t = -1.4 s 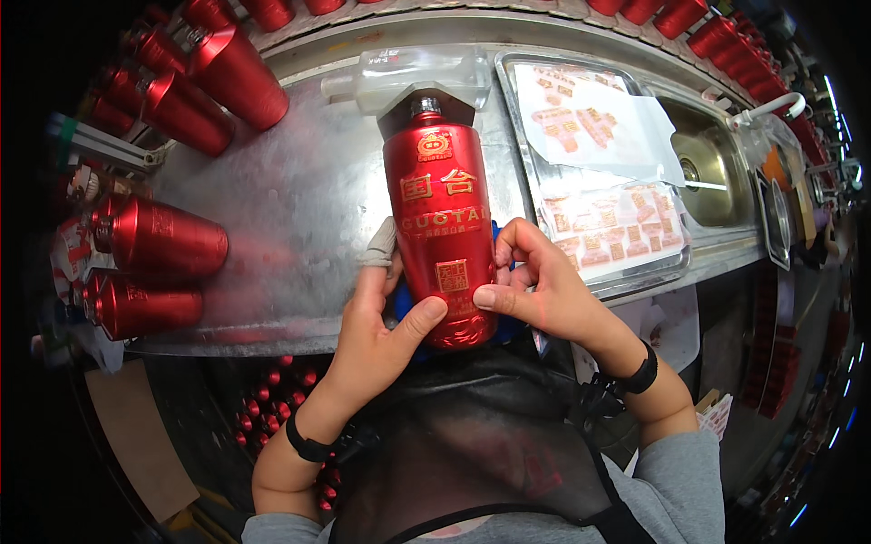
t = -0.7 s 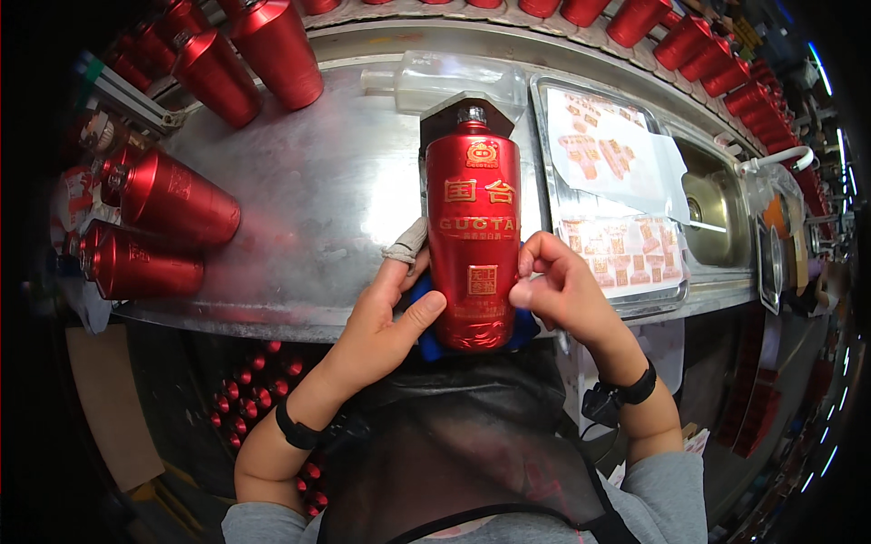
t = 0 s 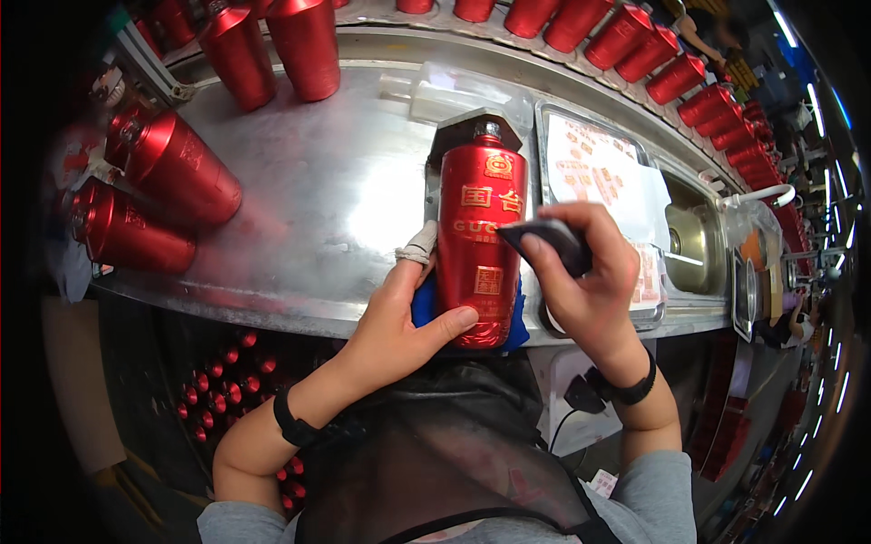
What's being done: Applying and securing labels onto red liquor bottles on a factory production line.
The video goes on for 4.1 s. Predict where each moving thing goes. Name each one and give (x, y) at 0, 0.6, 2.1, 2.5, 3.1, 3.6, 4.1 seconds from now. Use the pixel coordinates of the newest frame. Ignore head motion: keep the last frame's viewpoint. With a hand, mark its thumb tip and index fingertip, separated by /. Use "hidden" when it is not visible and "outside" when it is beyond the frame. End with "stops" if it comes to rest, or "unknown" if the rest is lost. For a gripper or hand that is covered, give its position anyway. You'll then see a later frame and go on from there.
dark flat scraper: (547, 243) (507, 317) (533, 323) (533, 325) (531, 292) (487, 350) (582, 302)
left hand: (476, 313)/(433, 224) (455, 307)/(428, 227) (448, 339)/(449, 292) (479, 323)/(485, 281) (466, 304)/(476, 266) (427, 317)/(436, 271) (457, 135)/(456, 137)
right hand: (528, 251)/(540, 228) (511, 338)/(507, 324) (530, 321)/(543, 309) (531, 321)/(545, 310) (520, 293)/(533, 278) (509, 349)/(501, 343) (587, 285)/(584, 275)

